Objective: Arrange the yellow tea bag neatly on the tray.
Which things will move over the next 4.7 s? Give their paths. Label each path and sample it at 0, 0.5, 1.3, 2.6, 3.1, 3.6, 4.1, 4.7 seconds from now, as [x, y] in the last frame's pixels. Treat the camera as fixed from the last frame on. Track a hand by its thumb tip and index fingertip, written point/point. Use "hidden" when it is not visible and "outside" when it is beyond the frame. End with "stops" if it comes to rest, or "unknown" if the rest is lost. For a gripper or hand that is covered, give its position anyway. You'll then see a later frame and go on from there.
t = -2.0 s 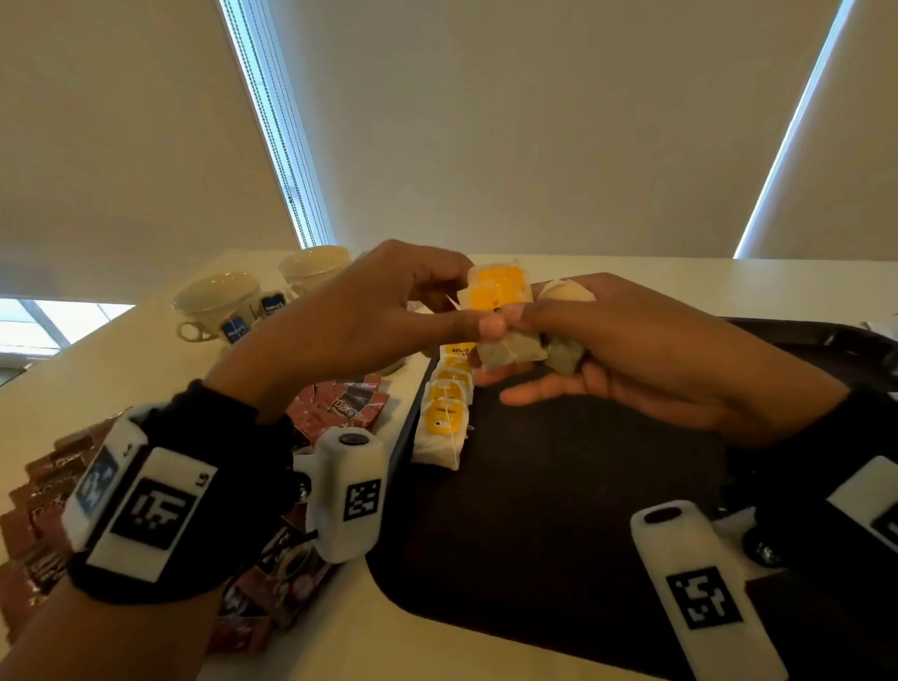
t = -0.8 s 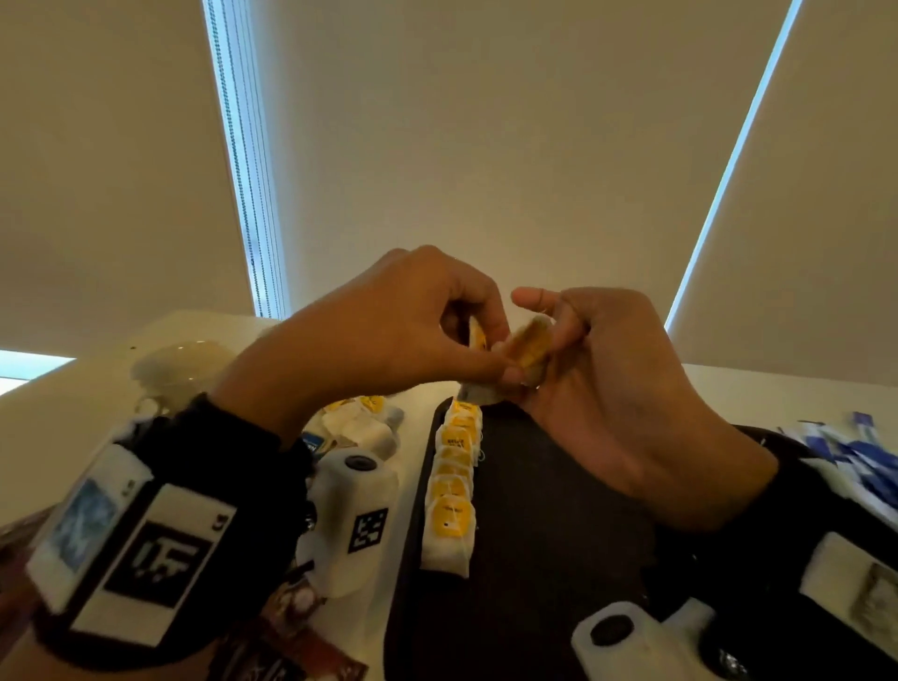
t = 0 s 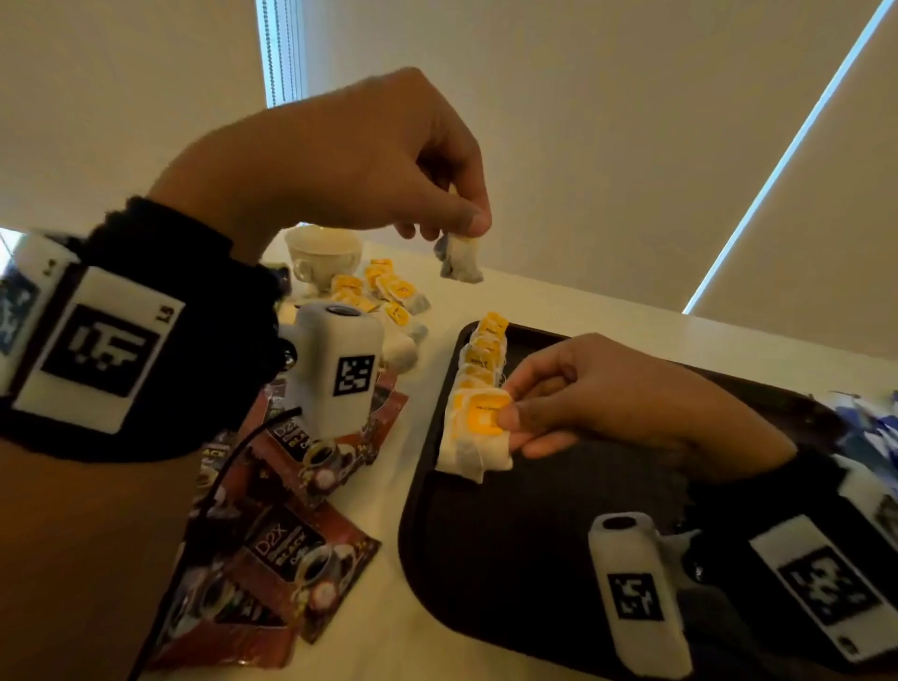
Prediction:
yellow tea bag: [484, 428] [456, 478] [469, 438] stops
yellow tea bag marked TEA: hidden hidden hidden [538, 438] [475, 498] [471, 484] [466, 457] [466, 457]
yellow tea bag with leaf logo: [459, 254] [461, 255] [494, 290] [511, 281] [509, 294] [514, 303] [507, 314] [509, 385]
left hand: [502, 217]/[499, 221] [502, 205]/[493, 217] [518, 249]/[532, 264] [525, 245]/[523, 252] [524, 254]/[521, 264] [527, 263]/[523, 273] [520, 279]/[518, 285] [531, 267]/[529, 272]
right hand: [504, 420]/[495, 406] [482, 462]/[463, 441] [480, 358]/[501, 334] [550, 432]/[538, 406] [493, 482]/[481, 464] [469, 459]/[483, 462] [485, 424]/[494, 408] [522, 367]/[519, 364]

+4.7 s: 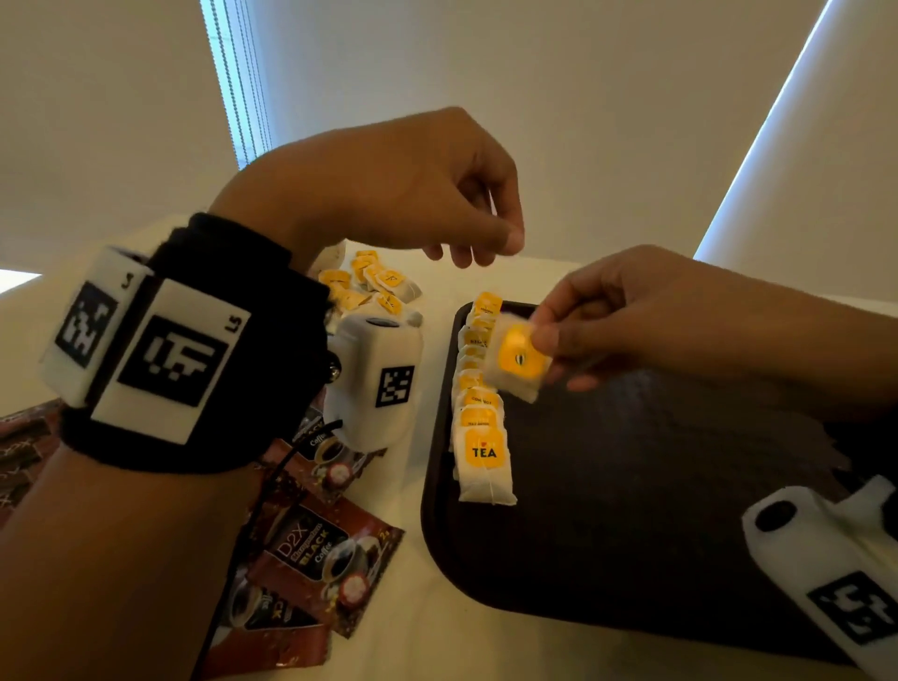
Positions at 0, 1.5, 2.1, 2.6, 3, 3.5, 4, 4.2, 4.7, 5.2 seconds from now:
yellow tea bag with leaf logo: [516, 358] [472, 485] [476, 487] [488, 476] stops
bunch of yellow tea bags: [384, 278] [384, 278] [384, 278] [384, 278] [384, 278] [384, 278] [394, 283] [401, 272] [393, 316] [383, 311]
left hand: [527, 236]/[525, 242] [528, 224]/[519, 222] [480, 196]/[479, 195] [322, 110]/[331, 106] [363, 185]/[369, 169] [405, 267]/[375, 233] [405, 290]/[380, 273] [406, 272]/[396, 259] [396, 314]/[387, 305] [393, 305]/[383, 294]
right hand: [528, 339]/[524, 336] [480, 499]/[503, 499] [470, 459]/[500, 469] [796, 186]/[664, 222] outside/[885, 105] [663, 229]/[655, 245] [671, 214]/[660, 233] stops

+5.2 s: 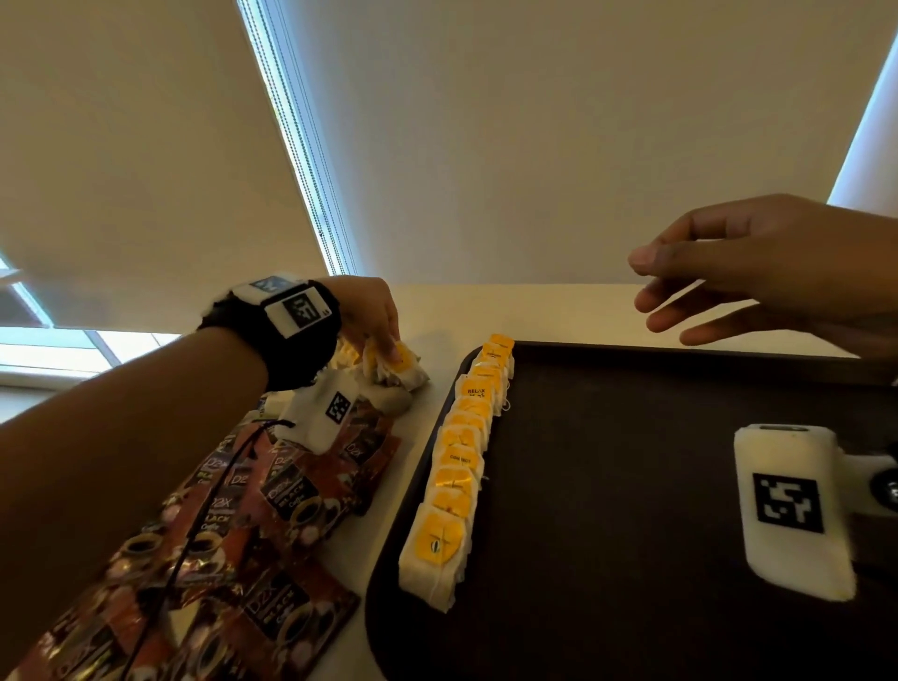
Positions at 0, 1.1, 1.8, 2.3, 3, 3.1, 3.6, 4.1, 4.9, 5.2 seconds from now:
yellow tea bag marked RELAX: hidden [482, 407] [502, 353] [403, 498] [421, 584] [419, 592] [427, 582] stops
bunch of yellow tea bags: [394, 364] [544, 364] [601, 321] [689, 252] [736, 216] [729, 216] [690, 258] [599, 336] [487, 320] [486, 317]
left hand: [403, 358]/[397, 346] [524, 335]/[535, 293] [507, 336]/[508, 330] [424, 488]/[426, 476] [434, 551]/[433, 517] [438, 571]/[445, 550] [459, 530]/[455, 505] [566, 292]/[567, 281] [502, 317]/[496, 313] [497, 311]/[495, 312]
right hand: [624, 251]/[624, 269] [505, 369]/[489, 362] [574, 309]/[543, 300] [650, 231]/[622, 219] [690, 192]/[657, 192] [688, 192]/[652, 193] [647, 240]/[612, 228] [567, 341]/[540, 293] [512, 340]/[527, 313] [515, 323]/[526, 314]

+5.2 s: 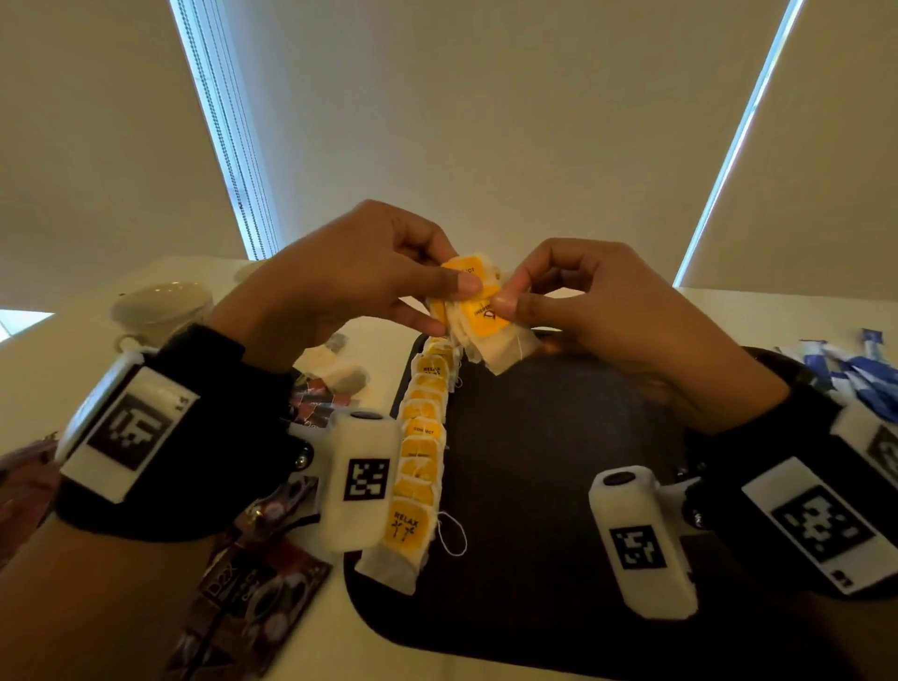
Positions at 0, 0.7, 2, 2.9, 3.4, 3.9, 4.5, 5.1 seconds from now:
yellow tea bag: [497, 331] [491, 316] [481, 333] [432, 324] stops
yellow tea bag: hidden hidden hidden [416, 292] [433, 302] [481, 277] [474, 343] [476, 345]
bunch of yellow tea bags: [466, 291] [456, 277] [342, 182] [407, 270] [417, 274] [400, 261] [371, 240] [373, 244]
left hand: [475, 285]/[471, 288] [465, 261]/[458, 274] [325, 140]/[309, 159] [423, 248]/[418, 263] [422, 266]/[425, 271] [394, 244]/[394, 247] [362, 218]/[362, 224] [366, 221]/[366, 225]
right hand: [492, 297]/[499, 291] [494, 310]/[509, 300] [499, 340]/[501, 341] [412, 281]/[429, 242] [446, 291]/[441, 261] [505, 261]/[505, 249] [486, 338]/[486, 327] [475, 335]/[486, 330]

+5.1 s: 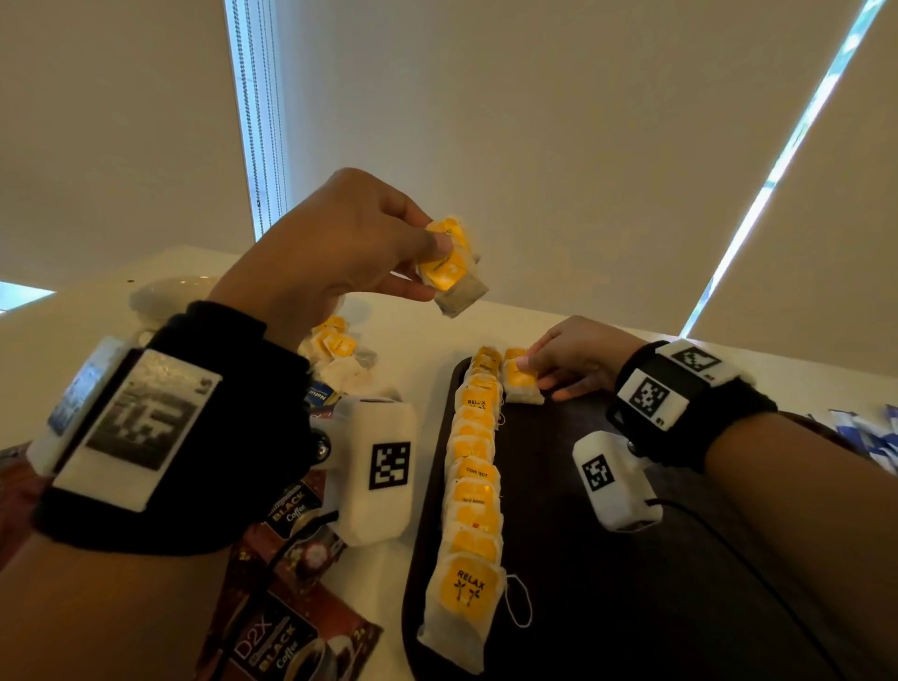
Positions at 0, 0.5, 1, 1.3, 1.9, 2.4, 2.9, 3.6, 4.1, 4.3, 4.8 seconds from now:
yellow tea bag: hidden hidden hidden hidden [529, 319] [536, 299] [561, 349] [514, 392] stops
bunch of yellow tea bags: [450, 265] [452, 267] [461, 293] [479, 299] [494, 282] [482, 280] [483, 275] [482, 274] [485, 278] stops
left hand: [448, 240]/[445, 244] [451, 245]/[446, 250] [466, 269]/[462, 275] [489, 276]/[482, 283] [505, 267]/[500, 278] [494, 262]/[489, 274] [488, 249]/[480, 259] [485, 249]/[478, 262] [487, 254]/[481, 267] stops
right hand: [518, 370]/[527, 365] [531, 392]/[528, 379] [482, 277]/[495, 277] [469, 311]/[502, 281] [499, 313]/[517, 276] [515, 288]/[512, 283] [550, 343]/[558, 334] [517, 394]/[530, 374] [517, 408]/[520, 377] [524, 387]/[523, 367] [513, 381]/[527, 364]

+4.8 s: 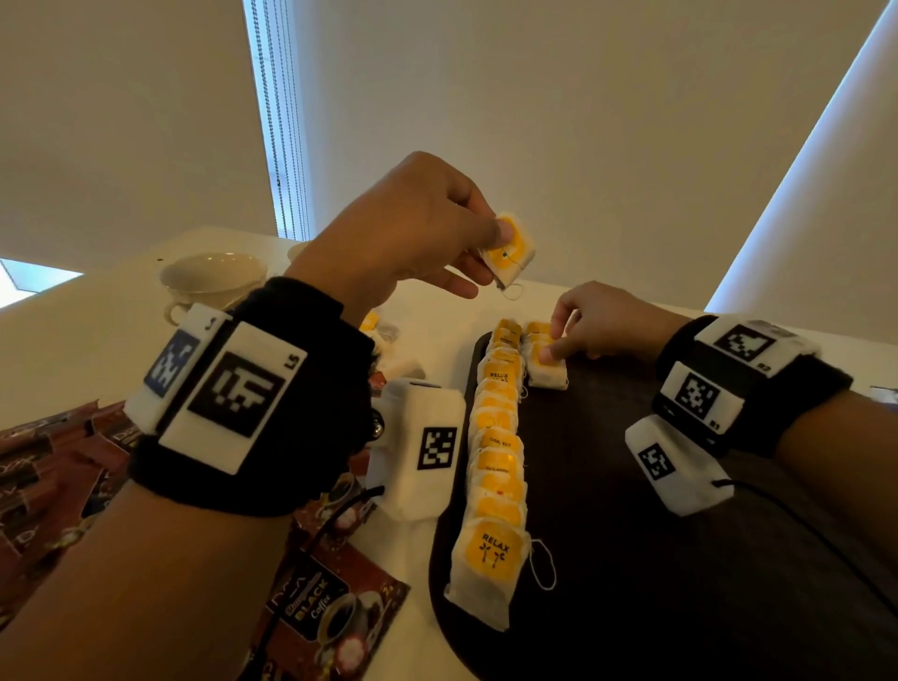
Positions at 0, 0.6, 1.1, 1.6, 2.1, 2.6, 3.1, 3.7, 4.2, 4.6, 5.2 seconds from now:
yellow tea bag: hidden hidden [522, 338] [541, 349] [571, 330] [580, 363] [557, 377] [548, 374] stops
bunch of yellow tea bags: [507, 250] [509, 262] [514, 296] [524, 297] [527, 254] [491, 219] [492, 224] [501, 237] [535, 279] [578, 313] [536, 390]
left hand: [513, 224]/[506, 236] [514, 237]/[509, 250] [520, 270]/[517, 273] [533, 269]/[526, 271] [527, 218]/[521, 229] [495, 175]/[489, 185] [501, 179]/[496, 189] [511, 196]/[504, 200] [548, 249]/[548, 250] [558, 131]/[526, 131] [475, 64]/[457, 82]
right hand: [537, 355]/[551, 338] [523, 368]/[520, 346] [521, 294]/[508, 270] [523, 316]/[512, 288] [557, 321]/[537, 287] [567, 349]/[562, 338] [556, 370]/[555, 357] [544, 381]/[554, 376] [532, 263]/[524, 254] [564, 314]/[579, 305] [534, 394]/[547, 379]

